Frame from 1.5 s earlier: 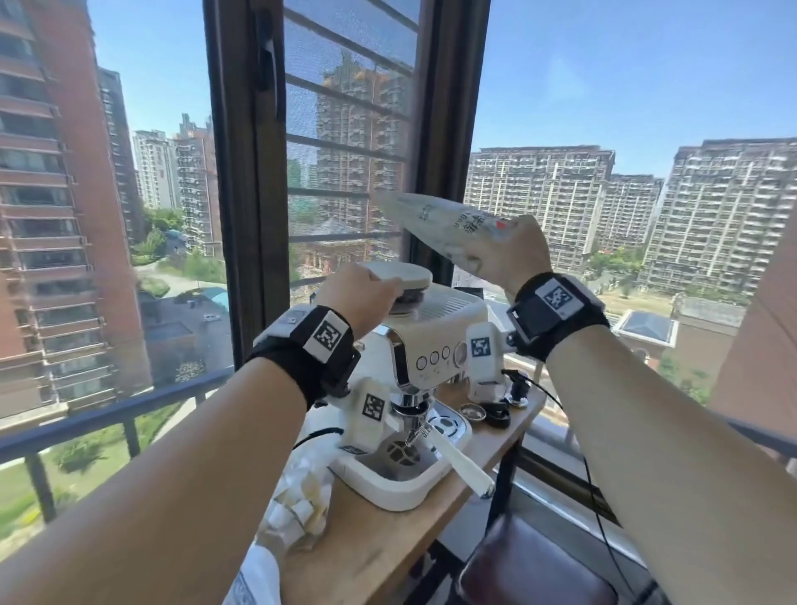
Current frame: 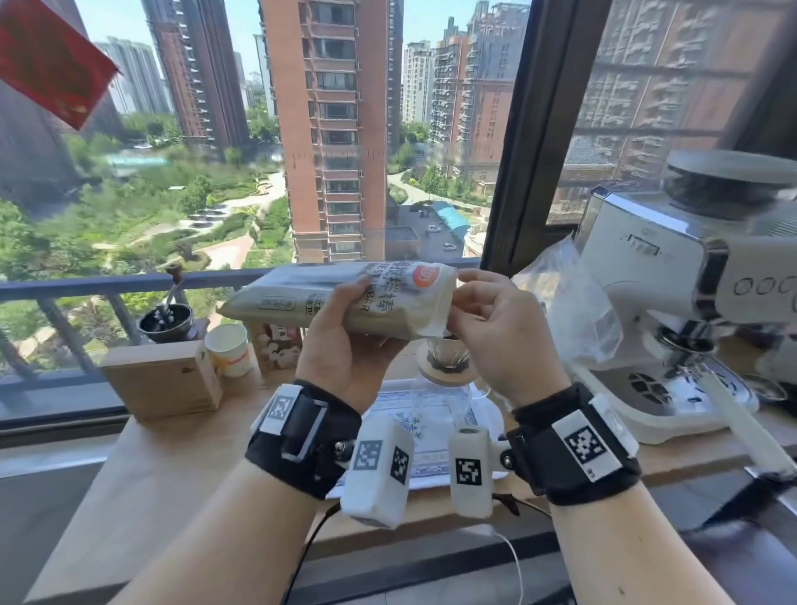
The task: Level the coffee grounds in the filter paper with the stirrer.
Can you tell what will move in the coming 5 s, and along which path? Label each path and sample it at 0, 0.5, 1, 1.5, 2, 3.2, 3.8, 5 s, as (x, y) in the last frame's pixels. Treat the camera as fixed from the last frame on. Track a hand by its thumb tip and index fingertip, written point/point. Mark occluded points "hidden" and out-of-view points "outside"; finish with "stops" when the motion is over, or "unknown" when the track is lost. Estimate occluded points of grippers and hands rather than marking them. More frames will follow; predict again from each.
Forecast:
long packet of stirrers: (342, 299) (339, 298) (319, 354) (287, 378) (280, 375) (237, 221) (240, 205) (335, 214)
thin black stirrer: hidden hidden hidden hidden (376, 376) (394, 345) (366, 334) (501, 432)
left hand: (376, 280)/(382, 277) (371, 277)/(380, 273) (351, 330)/(358, 326) (314, 353)/(323, 350) (306, 352)/(315, 349) (274, 202)/(282, 206) (269, 191)/(272, 196) (283, 220)/(298, 236)
right hand: (433, 305)/(434, 303) (437, 301)/(428, 293) (416, 349)/(421, 354) (378, 385)/(397, 384) (401, 360)/(394, 353) (440, 321)/(443, 324) (391, 338)/(408, 341) (375, 190)/(384, 209)

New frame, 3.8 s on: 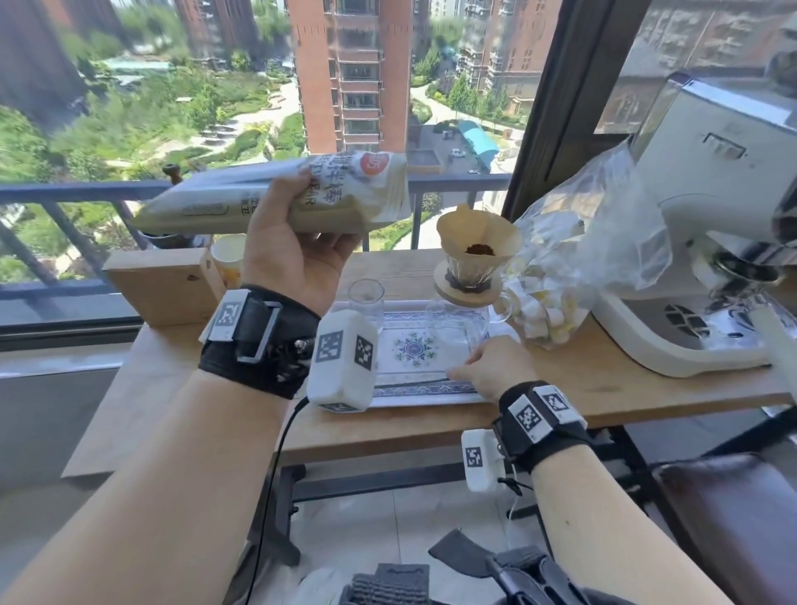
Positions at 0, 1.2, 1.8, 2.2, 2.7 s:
long packet of stirrers: (279, 197) (406, 218) (560, 269) (693, 357) (634, 407)
thin black stirrer: (421, 380) outside stops
left hand: (321, 177)/(325, 184) (333, 215)/(348, 232) (463, 246)/(457, 262) (597, 285)/(573, 318) (608, 339)/(568, 372)
right hand: (443, 372)/(466, 381) (468, 190)/(470, 214) (647, 258)/(645, 272) outside (738, 367)/(729, 406)

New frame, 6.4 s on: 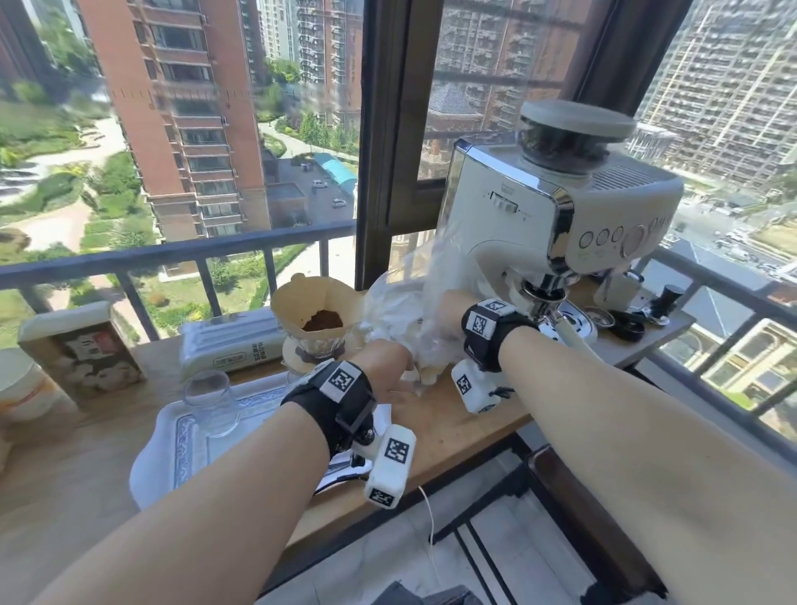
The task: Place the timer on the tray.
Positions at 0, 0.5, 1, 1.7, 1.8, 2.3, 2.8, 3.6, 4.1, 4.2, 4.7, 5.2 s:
small creamer cup with yellow lid: hidden (506, 242) (631, 268) (761, 247) (791, 265) (495, 469) (495, 469) (495, 469) (495, 469) (495, 469) hidden hidden
clear plastic bag of creamer cups: (411, 318) (475, 277) outside outside outside outside outside (656, 415) (628, 396) (628, 393) (637, 367) (598, 350)
left hand: (406, 370)/(409, 363) (444, 324)/(447, 342) (509, 246)/(493, 260) (576, 282)/(563, 274) (584, 289)/(574, 282) (607, 309)/(603, 292) outside (596, 304)/(588, 295) (593, 308)/(571, 312) (601, 306)/(574, 314) (585, 314)/(557, 341) (534, 298)/(523, 295)
right hand: (436, 325)/(443, 324) (492, 237)/(505, 232) (571, 283)/(588, 277) (640, 278)/(672, 280) (654, 288)/(687, 291) (676, 312)/(723, 321) (735, 394)/(737, 412) (731, 413)/(693, 400) (643, 412)/(663, 403) (633, 411)/(633, 416) (707, 382)/(673, 384) (657, 337)/(679, 363)

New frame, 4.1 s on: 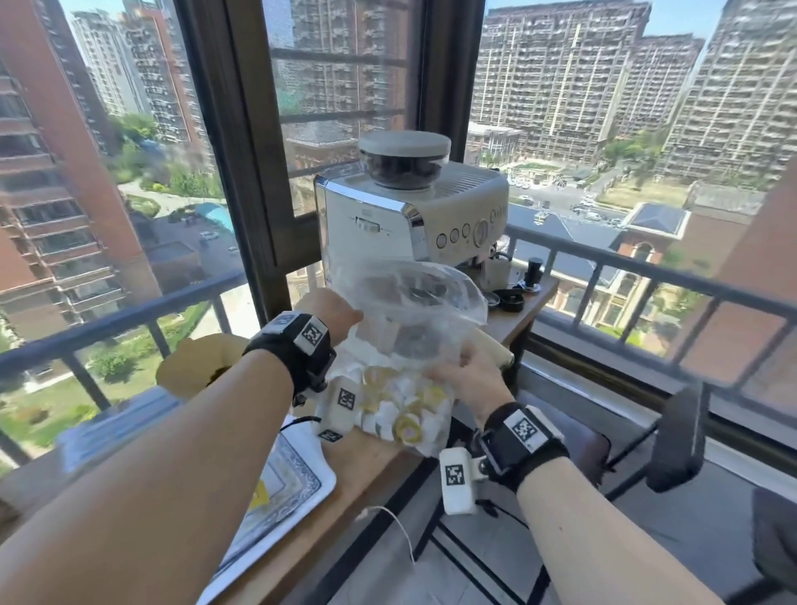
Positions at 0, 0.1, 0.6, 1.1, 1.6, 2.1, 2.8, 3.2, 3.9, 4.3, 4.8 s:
clear plastic bag of creamer cups: (401, 364) (401, 362) (395, 338) (358, 339) (335, 345) (321, 359) (313, 371) (206, 405) outside outside hidden
left hand: (359, 312)/(348, 323) (362, 309)/(349, 323) (354, 320)/(346, 351) (311, 328)/(298, 331) (312, 323)/(301, 349) (335, 411)/(302, 382) (310, 391)/(295, 357) (247, 384)/(186, 396) (166, 401)/(109, 354) (120, 366)/(124, 351) (143, 358)/(142, 367)
right hand: (420, 368)/(434, 353) (421, 370)/(425, 373) (449, 323)/(433, 336) (405, 311)/(424, 322) (382, 320)/(376, 329) (364, 404)/(374, 374) (346, 372)/(365, 380) (263, 376)/(275, 364) (170, 336)/(179, 343) (140, 298)/(155, 311) unknown

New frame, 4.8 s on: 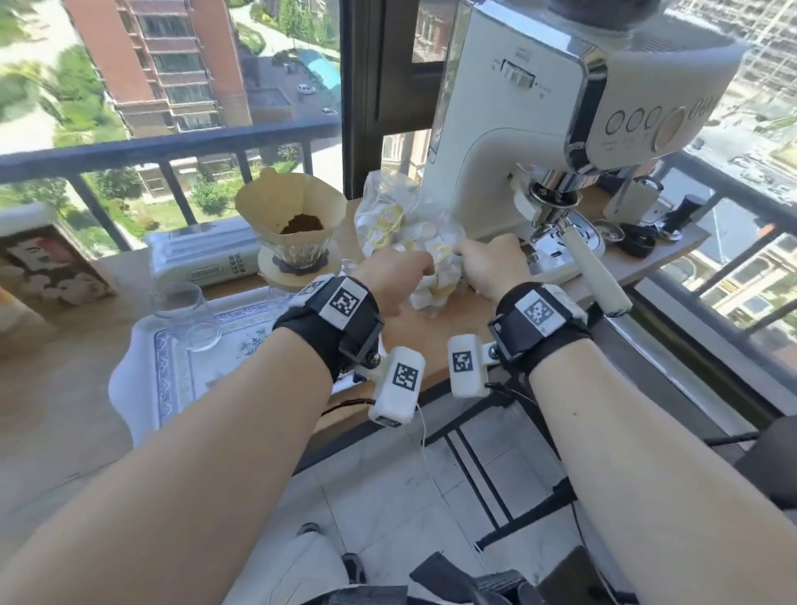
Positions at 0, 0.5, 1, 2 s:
left hand: (425, 267)/(423, 273) (277, 298)/(258, 335) (103, 310)/(76, 334) outside

